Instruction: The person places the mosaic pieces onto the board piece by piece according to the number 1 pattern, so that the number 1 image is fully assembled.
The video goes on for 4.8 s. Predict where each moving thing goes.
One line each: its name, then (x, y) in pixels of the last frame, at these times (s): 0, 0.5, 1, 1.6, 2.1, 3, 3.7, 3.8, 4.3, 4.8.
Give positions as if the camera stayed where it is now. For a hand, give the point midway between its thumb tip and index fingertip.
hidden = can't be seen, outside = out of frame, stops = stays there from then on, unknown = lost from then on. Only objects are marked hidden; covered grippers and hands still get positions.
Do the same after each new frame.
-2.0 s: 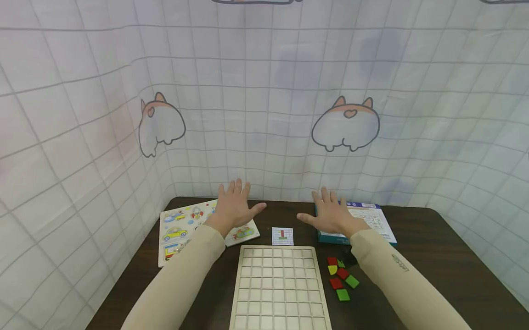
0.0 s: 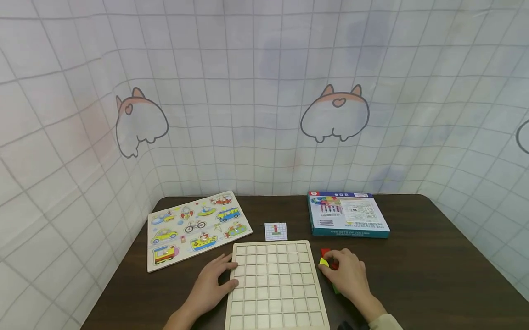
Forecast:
yellow quarter-circle mosaic tile: (323, 262) (323, 262) (324, 262) (325, 261) (322, 254) (292, 256) (271, 255) (269, 255) (265, 258) (264, 259)
right hand: (318, 258) (317, 258) (317, 257) (321, 259) (319, 252) (291, 253) (271, 250) (269, 251) (264, 254) (264, 256)

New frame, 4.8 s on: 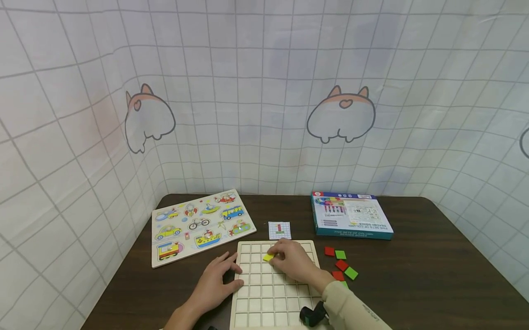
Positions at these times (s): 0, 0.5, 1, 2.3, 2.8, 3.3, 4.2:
right hand: (268, 254) (267, 253) (267, 253) (310, 241) (328, 244) (328, 247) (327, 248)

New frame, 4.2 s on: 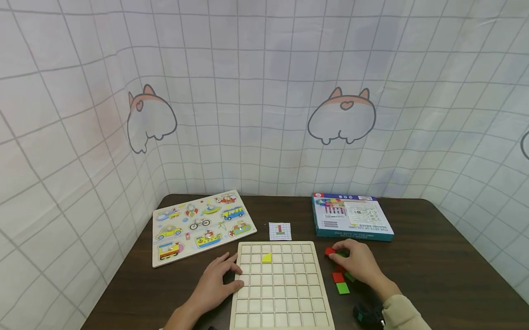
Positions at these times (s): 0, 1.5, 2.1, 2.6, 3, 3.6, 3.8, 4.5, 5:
red square mosaic tile: (331, 251) (284, 248) (279, 258) stops
right hand: (327, 249) (283, 248) (278, 255) (278, 254) (277, 254) (278, 252) (279, 250) (301, 249) (322, 252)

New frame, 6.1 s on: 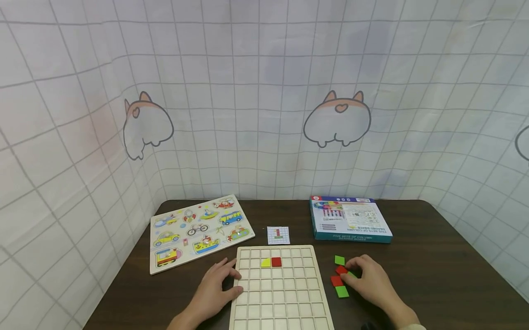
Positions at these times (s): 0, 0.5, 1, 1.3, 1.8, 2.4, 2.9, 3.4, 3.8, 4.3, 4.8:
red square mosaic tile: (341, 270) (341, 269) (343, 265) (338, 260) (320, 264) (299, 267) (287, 270) (278, 271) stops
right hand: (339, 268) (337, 268) (339, 262) (335, 257) (316, 262) (297, 265) (286, 267) (276, 267) stops

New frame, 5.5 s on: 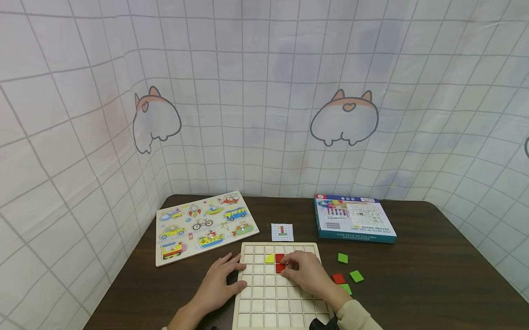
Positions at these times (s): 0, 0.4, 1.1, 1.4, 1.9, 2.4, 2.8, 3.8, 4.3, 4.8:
right hand: (280, 266) (280, 265) (310, 258) (324, 258) (337, 255) (338, 265) (339, 270) (333, 271) stops

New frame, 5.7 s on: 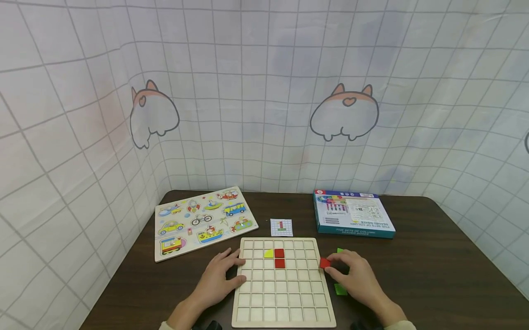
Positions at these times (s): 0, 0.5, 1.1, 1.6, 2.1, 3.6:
red square mosaic tile: (325, 263) (303, 274) (285, 277) (281, 275) stops
right hand: (323, 261) (302, 270) (285, 273) (281, 271) (282, 271) (289, 261)

